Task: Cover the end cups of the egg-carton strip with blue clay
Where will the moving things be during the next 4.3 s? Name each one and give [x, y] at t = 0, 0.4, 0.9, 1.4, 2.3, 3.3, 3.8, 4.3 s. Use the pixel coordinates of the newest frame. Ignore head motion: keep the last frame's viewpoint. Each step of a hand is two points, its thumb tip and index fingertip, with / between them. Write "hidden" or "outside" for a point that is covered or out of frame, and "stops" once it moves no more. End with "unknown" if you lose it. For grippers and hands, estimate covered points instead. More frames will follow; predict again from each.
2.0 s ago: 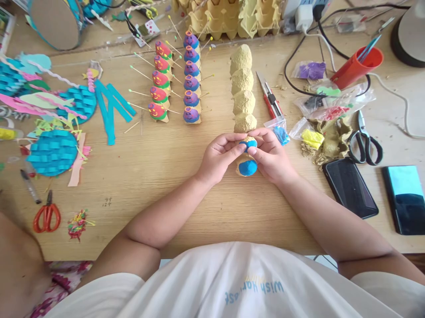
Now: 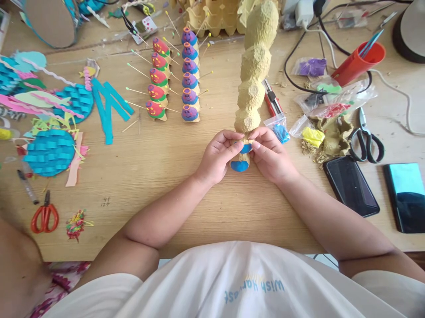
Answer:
left hand: [245, 141]/[239, 138] [249, 146]/[238, 139] [243, 139]/[241, 135] [245, 143]/[241, 136] [243, 140]/[239, 131] [246, 142]/[233, 133] stops
right hand: [250, 141]/[252, 139] [249, 144]/[250, 140] [250, 142]/[254, 136] [247, 148]/[255, 139] [250, 145]/[253, 138] [243, 147]/[249, 140] [246, 144]/[251, 137] [245, 144]/[251, 136]

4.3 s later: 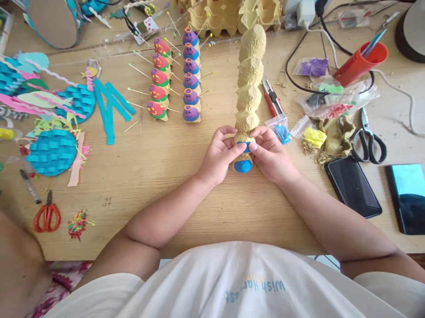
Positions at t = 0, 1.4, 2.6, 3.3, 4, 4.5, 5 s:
egg-carton strip with blue clay ends: [248, 110] [246, 118] [246, 115] [246, 117] [244, 117] stops
left hand: [250, 143]/[234, 132] [249, 141]/[234, 130] [245, 137]/[237, 126] [249, 143]/[242, 130] stops
right hand: [247, 145]/[252, 137] [248, 143]/[249, 130] [254, 136]/[249, 126] [249, 141]/[250, 130] [250, 143]/[249, 131] [246, 146]/[250, 132] [248, 145]/[248, 129]

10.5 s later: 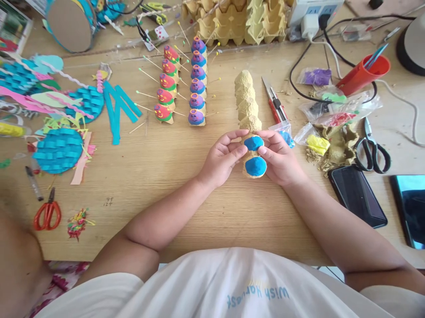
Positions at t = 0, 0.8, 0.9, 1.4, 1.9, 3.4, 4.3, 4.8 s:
egg-carton strip with blue clay ends: [250, 119] [255, 110] [255, 111] [255, 111] [255, 110] [253, 114] [253, 117] [249, 121]
left hand: [248, 145]/[246, 133] [249, 144]/[237, 132] [250, 144]/[235, 134] [249, 143]/[238, 132] [255, 152]/[235, 134] [245, 141]/[241, 129] [246, 141]/[241, 128] [248, 143]/[236, 125]
right hand: [256, 148]/[256, 135] [254, 151]/[259, 141] [253, 152]/[261, 142] [254, 151]/[264, 147] [255, 150]/[263, 146] [263, 141]/[263, 139] [259, 146]/[264, 143] [255, 147]/[260, 140]

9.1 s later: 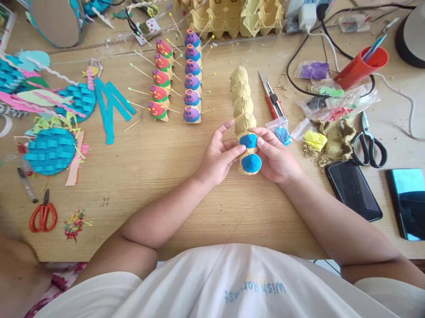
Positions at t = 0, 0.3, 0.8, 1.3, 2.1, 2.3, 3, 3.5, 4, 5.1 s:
egg-carton strip with blue clay ends: [244, 116] [244, 116] [245, 117] [250, 108] [250, 109] [249, 109] [248, 108] [248, 109] [245, 113] [245, 117]
right hand: [256, 137]/[254, 132] [255, 136]/[253, 132] [255, 136]/[253, 132] [249, 145]/[253, 135] [251, 146]/[259, 141] [251, 146]/[258, 141] [248, 147]/[256, 143] [251, 144]/[255, 141] [253, 140]/[255, 133] [253, 140]/[252, 130]

